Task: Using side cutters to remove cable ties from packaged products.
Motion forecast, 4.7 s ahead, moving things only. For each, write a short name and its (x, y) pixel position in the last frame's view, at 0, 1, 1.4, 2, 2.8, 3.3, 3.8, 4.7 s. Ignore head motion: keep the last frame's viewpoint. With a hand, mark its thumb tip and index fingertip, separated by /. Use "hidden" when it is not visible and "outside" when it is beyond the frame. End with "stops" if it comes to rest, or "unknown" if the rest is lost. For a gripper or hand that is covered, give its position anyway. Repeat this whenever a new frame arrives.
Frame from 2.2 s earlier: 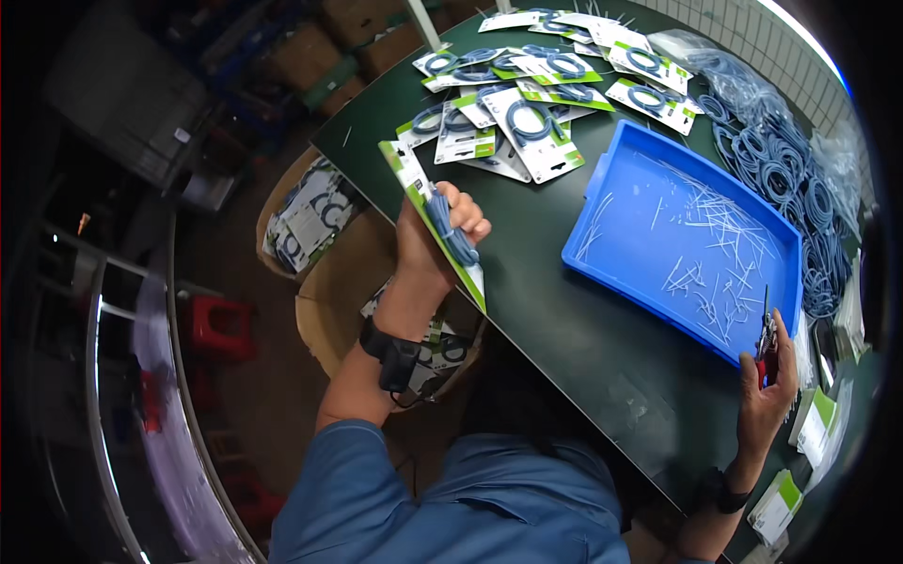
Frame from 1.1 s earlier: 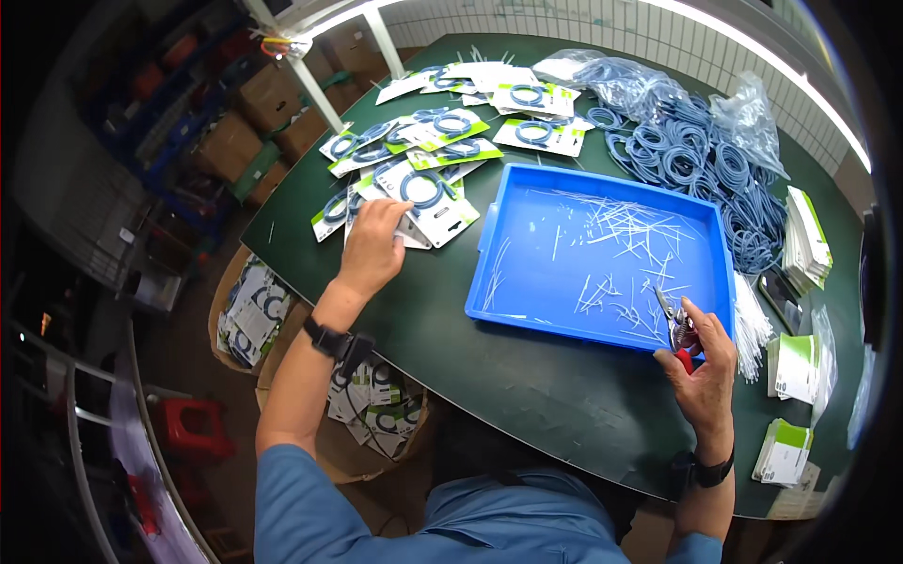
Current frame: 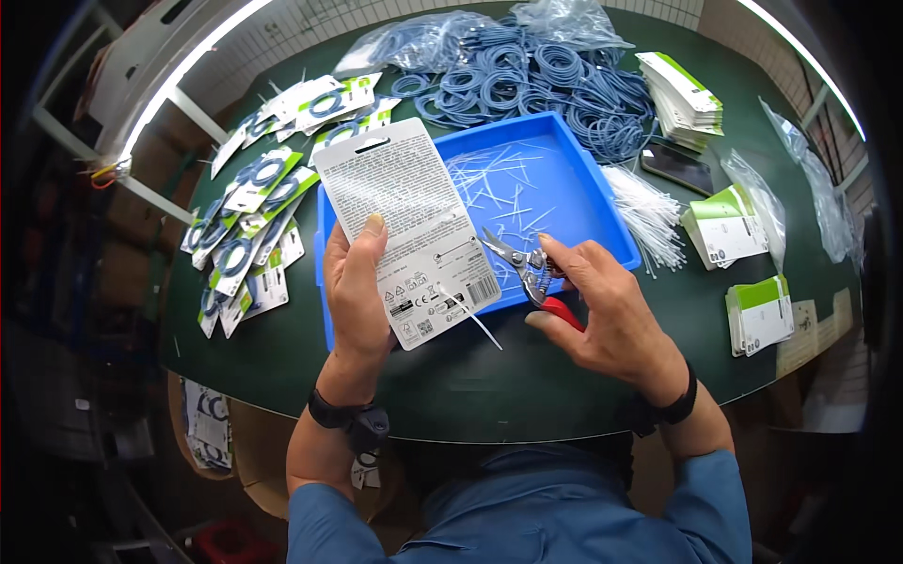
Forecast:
red-handled side cutters: (533, 275) (530, 274) (528, 280) (524, 308) (512, 305) (509, 304) (500, 305) (510, 294)
carded blue USB cable: (409, 233) (446, 246) (434, 247) (419, 249) (423, 251) (437, 248) (455, 251) (466, 241)
left hand: (371, 219)/(389, 190) (425, 243)/(440, 216) unknown
right hand: (541, 320)/(542, 240) (539, 312)/(543, 236) (532, 318)/(537, 248) (539, 340)/(529, 274) (528, 345)/(518, 279) (521, 345)/(517, 277) (511, 344)/(509, 274) (522, 328)/(523, 261)

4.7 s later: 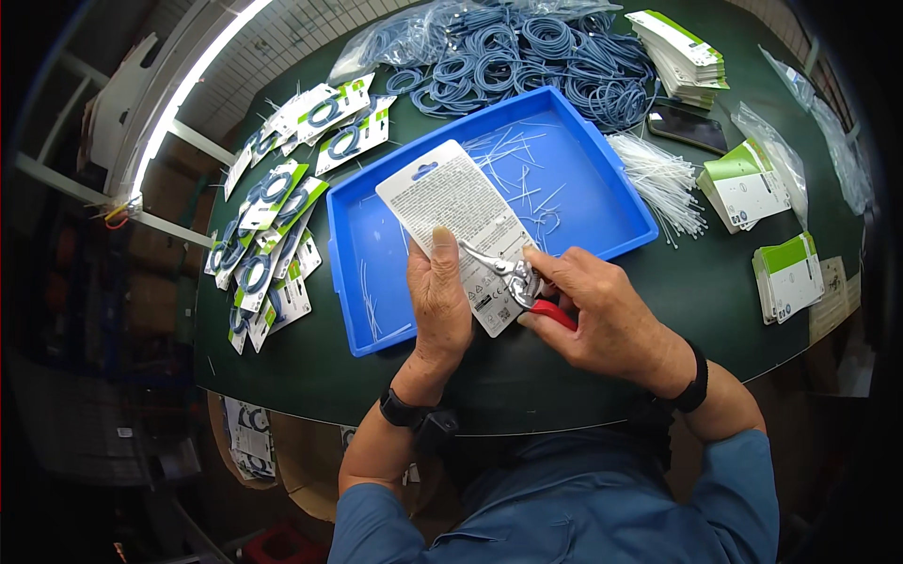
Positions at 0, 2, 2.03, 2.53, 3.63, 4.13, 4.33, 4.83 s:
red-handled side cutters: (519, 282) (512, 325) (514, 326) (514, 329) (592, 227) (592, 233) (585, 242) (590, 251)
carded blue USB cable: (461, 235) (391, 324) (398, 325) (417, 331) (317, 451) hidden hidden hidden
left hand: (435, 228)/(450, 206) (347, 249)/(402, 291) (353, 251)/(410, 294) (381, 254)/(440, 301) (241, 460)/(262, 450) (256, 298)/(236, 283) (282, 278)/(256, 255) (238, 277)/(223, 265)
right hand: (537, 316)/(529, 246) (502, 364)/(502, 305) (498, 364)/(501, 307) (498, 351)/(506, 314) (596, 241)/(583, 204) (585, 248)/(580, 208) (577, 253)/(569, 205) (564, 287)/(568, 208)

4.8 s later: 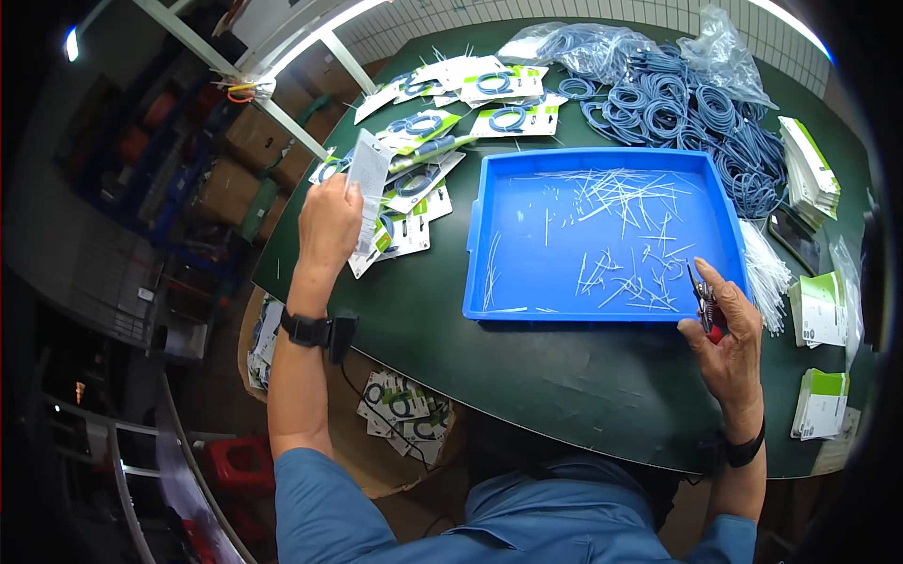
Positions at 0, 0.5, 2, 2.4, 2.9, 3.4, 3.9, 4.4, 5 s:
red-handled side cutters: (705, 305) (652, 300) (645, 304) (635, 322) (630, 324) (626, 318) (625, 321) (618, 319) (660, 293)
carded blue USB cable: (367, 190) (558, 237) (589, 261) (560, 240) (564, 243) (577, 247) (582, 249) (592, 253) (560, 196)
left hand: (360, 194)/(348, 178) (536, 215)/(548, 193) (579, 245)/(589, 226) (542, 220)/(549, 204) (541, 224)/(551, 206) (561, 229)/(573, 213) (564, 234)/(577, 215) (572, 237)/(584, 219) (508, 185)/(537, 186)
right hand: (677, 326)/(700, 262) (649, 345)/(671, 267) (640, 339)/(664, 278) (637, 357)/(649, 293) (632, 359)/(644, 297) (623, 360)/(639, 291) (620, 365)/(639, 291) (617, 355)/(633, 292) (649, 334)/(673, 260)

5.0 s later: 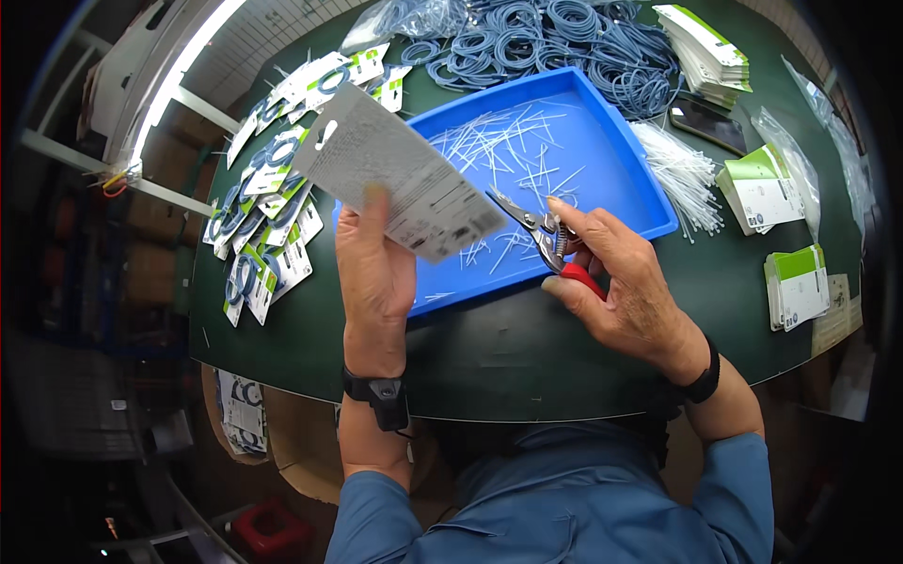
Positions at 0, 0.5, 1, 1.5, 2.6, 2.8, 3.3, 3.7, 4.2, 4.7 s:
red-handled side cutters: (549, 240) (498, 325) (493, 341) (511, 321) (522, 333) (532, 319) (620, 216) (607, 212) (602, 226) (588, 232)
carded blue USB cable: (399, 176) (340, 288) (345, 309) (352, 309) (415, 314) (389, 304) (277, 408) (307, 421) hidden hidden
carded blue USB cable: (258, 282) (258, 282) (258, 282) (258, 282) (258, 282) (258, 282) (258, 282) (258, 282) (267, 266) (248, 256)
left hand: (344, 187)/(376, 174) (317, 200)/(365, 266) (296, 216)/(366, 278) (298, 225)/(363, 275) (368, 232)/(439, 291) (330, 228)/(397, 277) (213, 369)/(273, 382) (217, 418)/(236, 412) (281, 247)/(247, 250) (272, 259)/(241, 256)
right hand: (554, 288)/(552, 198) (527, 361)/(504, 296) (525, 375)/(499, 307) (536, 347)/(515, 292) (500, 353)/(510, 310) (511, 335)/(517, 295) (605, 230)/(612, 193) (596, 231)/(596, 190) (592, 244)/(593, 198) (583, 252)/(584, 203)

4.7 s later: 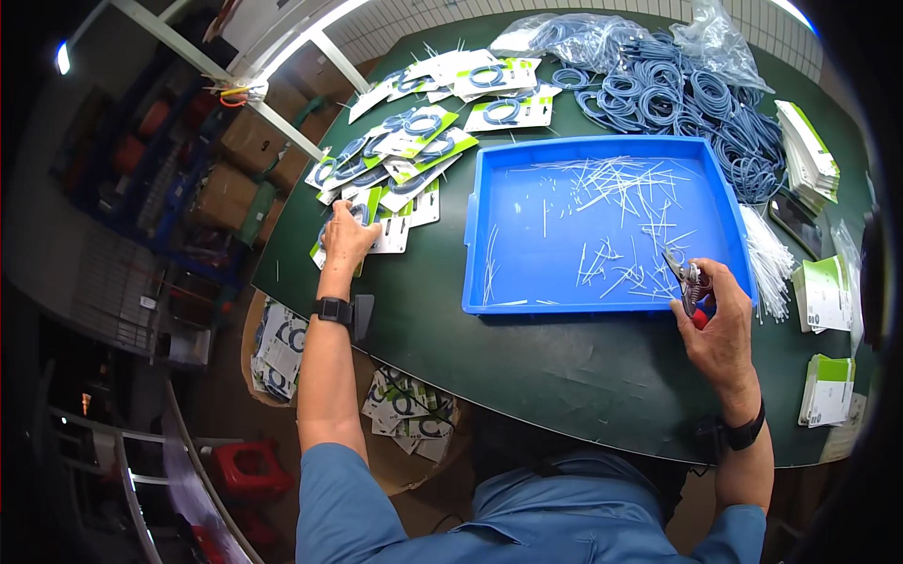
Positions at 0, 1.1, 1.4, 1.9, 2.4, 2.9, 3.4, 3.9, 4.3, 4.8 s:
red-handled side cutters: (691, 289) (665, 286) (664, 288) (652, 292) (651, 295) (630, 313) (634, 313) (658, 286) (655, 286) (664, 286)
carded blue USB cable: (360, 209) (591, 242) (598, 254) (599, 260) (598, 267) (598, 260) (604, 265) (626, 284) (626, 287) (634, 282)
left hand: (382, 220)/(350, 207) (567, 201)/(580, 187) (577, 222)/(588, 205) (585, 241)/(588, 215) (582, 231)/(590, 216) (575, 225)/(584, 211) (581, 230)/(593, 217) (610, 249)/(624, 232) (617, 259)/(625, 235) (625, 258)/(627, 231)
right hand: (681, 306)/(696, 263) (662, 331)/(684, 255) (656, 329)/(680, 260) (653, 329)/(674, 266) (653, 331)/(668, 273) (632, 352)/(643, 284) (635, 351)/(648, 286) (654, 324)/(677, 258) (653, 326)/(674, 262) (663, 322)/(683, 259)

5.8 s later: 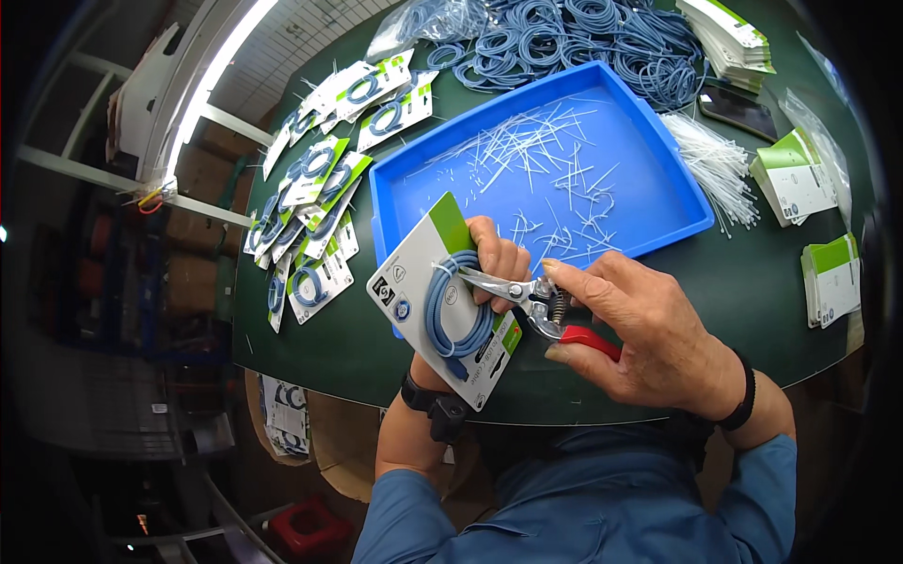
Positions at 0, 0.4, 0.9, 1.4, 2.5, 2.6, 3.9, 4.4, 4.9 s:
red-handled side cutters: (542, 306) (553, 310) (595, 256) (603, 279) (662, 202) (660, 201) (674, 187) (663, 189) (616, 256)
carded blue USB cable: (446, 303) (450, 301) (475, 307) (525, 340) (348, 409) (339, 416) hidden hidden hidden
carded blue USB cable: (319, 283) (319, 283) (319, 283) (319, 283) (319, 283) (319, 283) (346, 309) (313, 324) (376, 264)
left hand: (446, 254)/(484, 274) (447, 244)/(489, 276) (481, 222)/(551, 239) (572, 283)/(596, 280) (301, 395)/(333, 379) (296, 408)/(326, 393) (354, 323)/(328, 301) (321, 327)/(300, 309) (338, 263)/(352, 232)
right hand: (566, 353)/(551, 265) (579, 360)/(559, 277) (586, 313)/(586, 241) (568, 307)/(585, 248) (646, 220)/(650, 182) (645, 220)/(648, 181) (655, 210)/(651, 167) (648, 210)/(641, 162) (612, 288)/(597, 203)

